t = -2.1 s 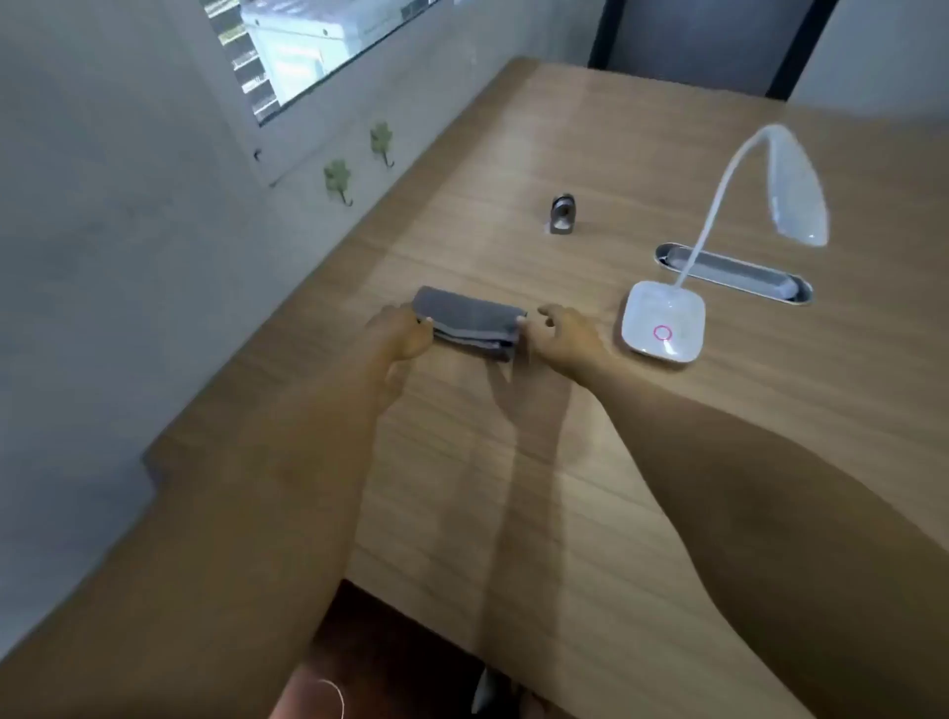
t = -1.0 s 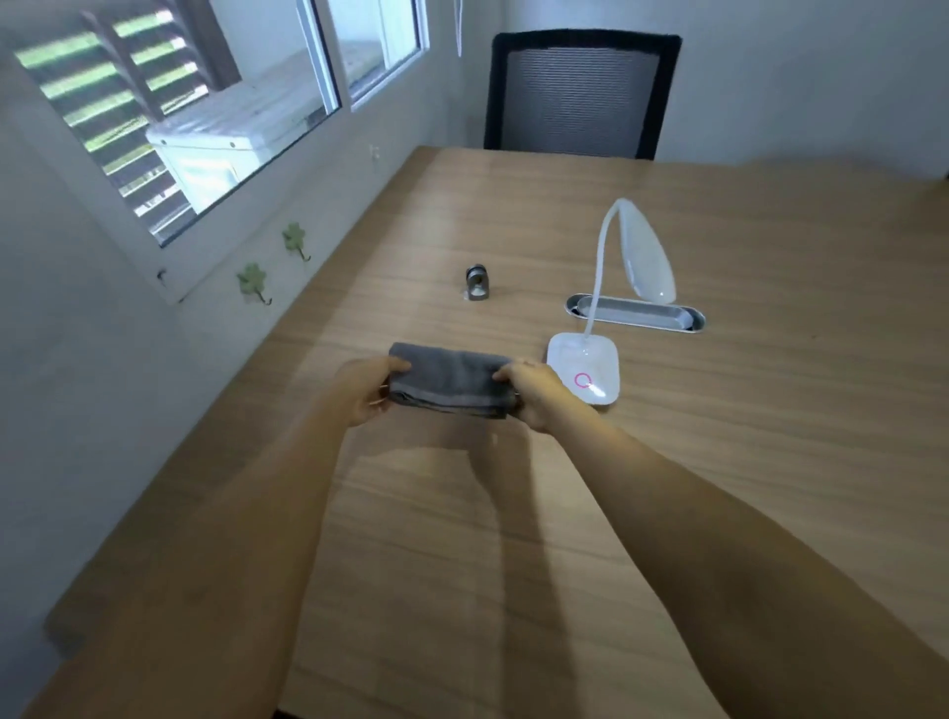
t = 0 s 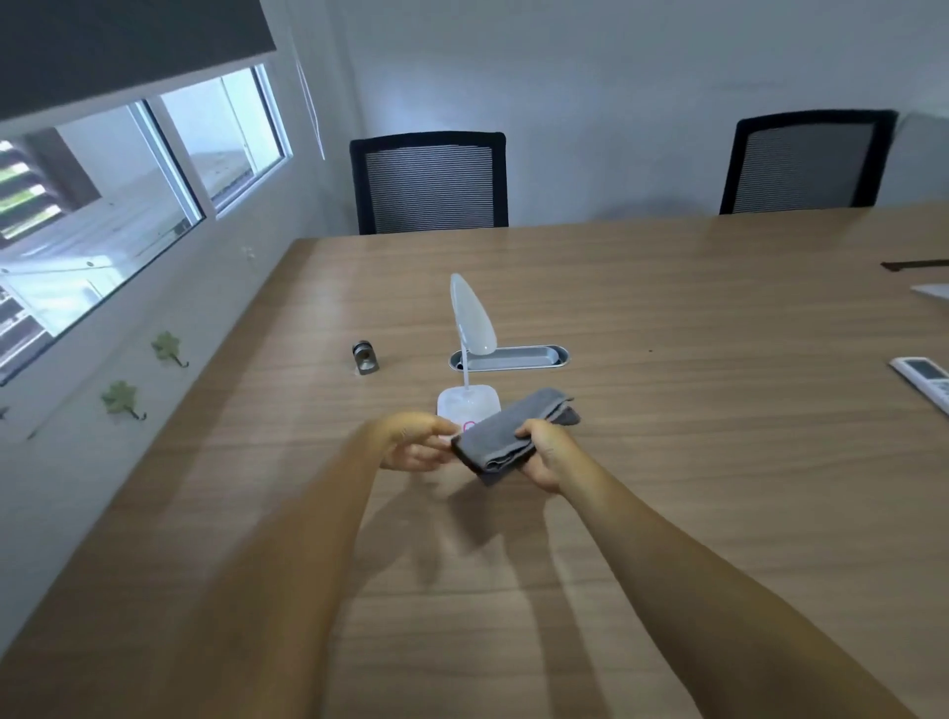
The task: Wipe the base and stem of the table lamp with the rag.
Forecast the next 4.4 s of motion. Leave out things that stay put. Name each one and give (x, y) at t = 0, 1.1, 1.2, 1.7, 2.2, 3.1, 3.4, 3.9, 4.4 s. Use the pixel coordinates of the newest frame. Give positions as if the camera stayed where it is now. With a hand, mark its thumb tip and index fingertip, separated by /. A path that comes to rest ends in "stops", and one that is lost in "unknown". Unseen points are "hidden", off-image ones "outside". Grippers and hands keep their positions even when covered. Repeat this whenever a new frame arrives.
folded gray rag: (512, 433) (508, 456) (506, 457) (510, 461) (551, 274) (470, 309) (486, 417) (484, 397) (446, 472)
left hand: (461, 427)/(462, 435) (463, 278)/(465, 272) (462, 278)/(464, 273) (462, 278)/(464, 272) (465, 275)/(465, 271) (458, 284)/(470, 291) (465, 287)/(463, 279) (464, 280)/(463, 270) (464, 280)/(464, 271)
right hand: (516, 435)/(516, 419) (508, 494)/(510, 449) (503, 496)/(509, 450) (533, 467)/(521, 449) (564, 292)/(548, 263) (517, 318)/(481, 297) (532, 395)/(499, 389) (509, 398)/(488, 384) (478, 468)/(438, 453)

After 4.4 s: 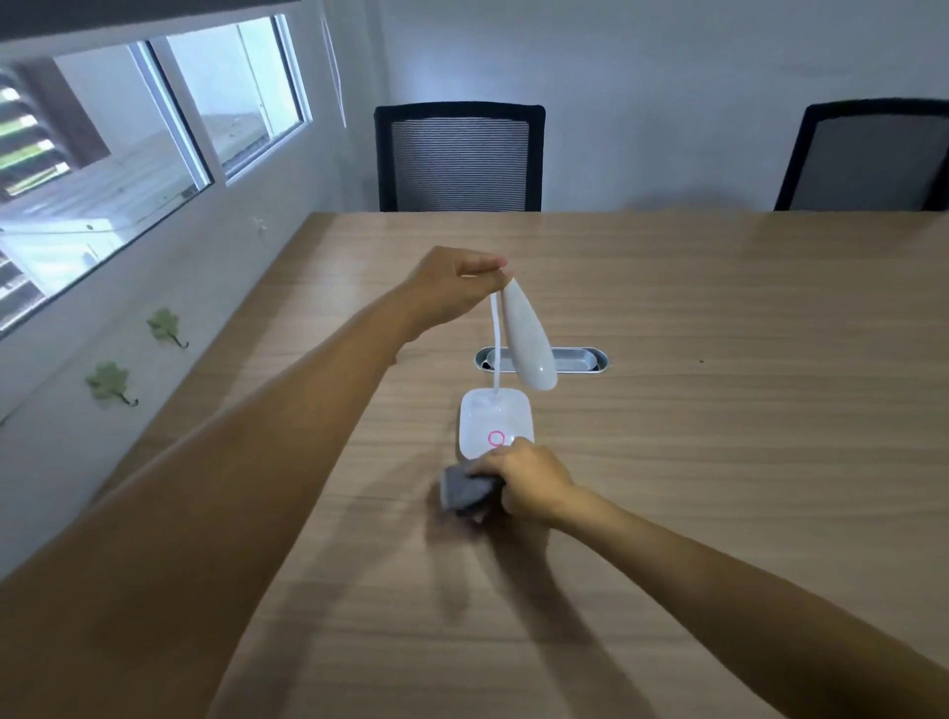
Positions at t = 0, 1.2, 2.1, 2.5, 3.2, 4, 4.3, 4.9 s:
folded gray rag: (470, 491) (551, 438) (537, 426) (563, 419) (499, 414) (446, 381) (452, 453) (498, 444)
right hand: (507, 490)/(462, 469) (553, 405)/(555, 401) (545, 393)/(546, 398) (578, 410)/(570, 402) (502, 439)/(506, 431) (457, 437)/(454, 417) (468, 462)/(446, 452) (529, 440)/(499, 424)

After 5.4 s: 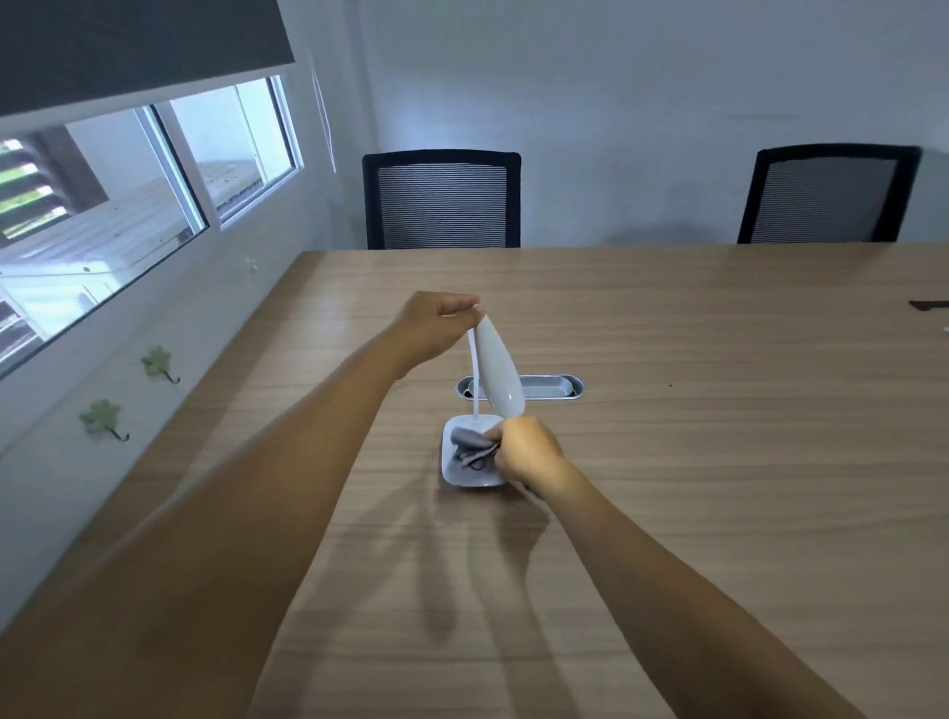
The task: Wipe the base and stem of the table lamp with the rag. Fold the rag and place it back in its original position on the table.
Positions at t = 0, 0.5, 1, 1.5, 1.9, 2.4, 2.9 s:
folded gray rag: (476, 448) (474, 480) (512, 494) (418, 515) (260, 599) (258, 625) (258, 625)
left hand: (487, 308)/(483, 297) (483, 305)/(480, 296) (458, 503)/(442, 426) (372, 495)/(365, 499) (225, 556)/(206, 575) (241, 545)/(217, 536) (410, 536)/(391, 503)
right hand: (502, 452)/(485, 447) (517, 477)/(477, 466) (519, 478)/(500, 482) (468, 506)/(454, 494) (333, 563)/(333, 554) (371, 549)/(374, 528) (563, 557)/(574, 518)

